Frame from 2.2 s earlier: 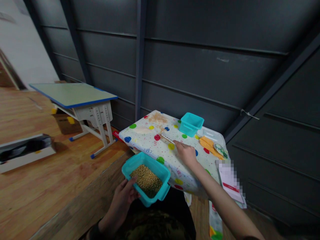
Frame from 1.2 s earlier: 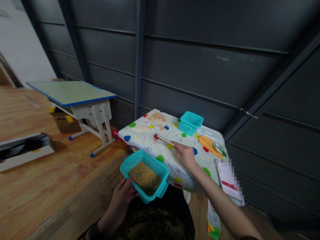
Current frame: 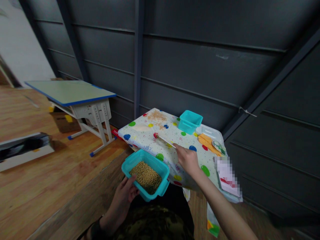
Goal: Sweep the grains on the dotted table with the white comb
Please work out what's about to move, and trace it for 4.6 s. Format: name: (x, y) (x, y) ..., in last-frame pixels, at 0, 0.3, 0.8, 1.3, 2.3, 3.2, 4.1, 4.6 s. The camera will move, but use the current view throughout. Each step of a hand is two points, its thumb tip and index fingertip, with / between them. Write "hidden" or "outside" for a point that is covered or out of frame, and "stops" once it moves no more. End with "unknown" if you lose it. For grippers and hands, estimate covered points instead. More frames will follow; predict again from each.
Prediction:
white slotted comb: (167, 143) (165, 146) (173, 137) (165, 143) (169, 134) (164, 131) (159, 139) (157, 140)
right hand: (180, 152)/(172, 145) (178, 155)/(170, 148) (184, 145)/(180, 141) (177, 155)/(169, 147) (174, 132)/(175, 130) (171, 132)/(168, 129) (166, 143)/(160, 138) (165, 144)/(160, 138)

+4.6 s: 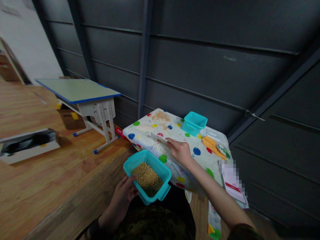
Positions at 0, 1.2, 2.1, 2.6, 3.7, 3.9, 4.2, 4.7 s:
teal plastic tub with beans: (147, 176) (148, 176) (152, 177) (153, 176) (155, 177) stops
white slotted comb: (161, 140) (161, 143) (160, 150) (169, 141) (169, 142) (170, 143) (174, 151) (173, 152)
left hand: (140, 175)/(136, 174) (142, 176)/(138, 175) (146, 174)/(142, 174) (148, 175)/(145, 173) stops
right hand: (169, 145)/(164, 139) (170, 150)/(164, 145) (171, 157)/(164, 153) (181, 149)/(177, 144) (179, 148)/(175, 144) (181, 151)/(176, 146) (185, 155)/(181, 152) (186, 159)/(180, 154)

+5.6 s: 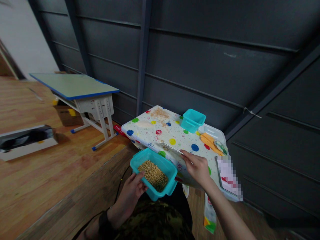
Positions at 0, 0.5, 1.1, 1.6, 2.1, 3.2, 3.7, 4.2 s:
white slotted comb: (172, 150) (172, 151) (169, 146) (168, 144) (166, 145) (169, 144) (171, 147) (172, 148)
right hand: (185, 157)/(179, 152) (186, 158)/(178, 153) (182, 155)/(176, 149) (178, 148)/(173, 144) (176, 148)/(171, 144) (178, 147)/(174, 144) (180, 149)/(176, 147) (181, 150)/(178, 147)

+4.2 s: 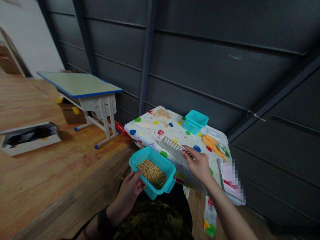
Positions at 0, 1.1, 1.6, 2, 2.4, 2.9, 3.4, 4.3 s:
right hand: (183, 150)/(180, 148) (188, 154)/(183, 151) (186, 155)/(181, 152) (188, 157)/(183, 154) (190, 152)/(186, 149) (188, 154)/(183, 151) (188, 156)/(183, 154) (184, 152)/(180, 150)

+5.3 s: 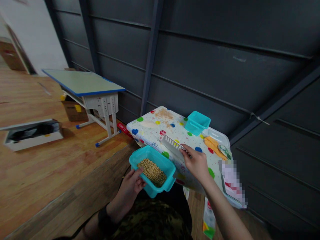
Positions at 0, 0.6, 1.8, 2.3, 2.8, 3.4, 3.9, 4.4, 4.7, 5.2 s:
white slotted comb: (174, 146) (173, 148) (172, 142) (175, 129) (170, 123) (180, 122) (180, 127) (163, 119) (161, 121) (171, 128)
left hand: (147, 168)/(144, 167) (147, 168)/(143, 168) (147, 168)/(142, 167) (146, 168)/(143, 167) (145, 169)/(141, 168) (145, 169)/(140, 169) (145, 170)/(143, 170) (145, 171)/(142, 171) (144, 171)/(140, 171) (140, 168)/(138, 168)
right hand: (182, 150)/(179, 146) (183, 152)/(179, 149) (178, 138)/(177, 137) (180, 126)/(179, 125) (175, 121)/(175, 120) (185, 119)/(184, 117) (180, 133)/(179, 128) (157, 127)/(158, 119) (165, 118)/(163, 117) (176, 126)/(175, 124)

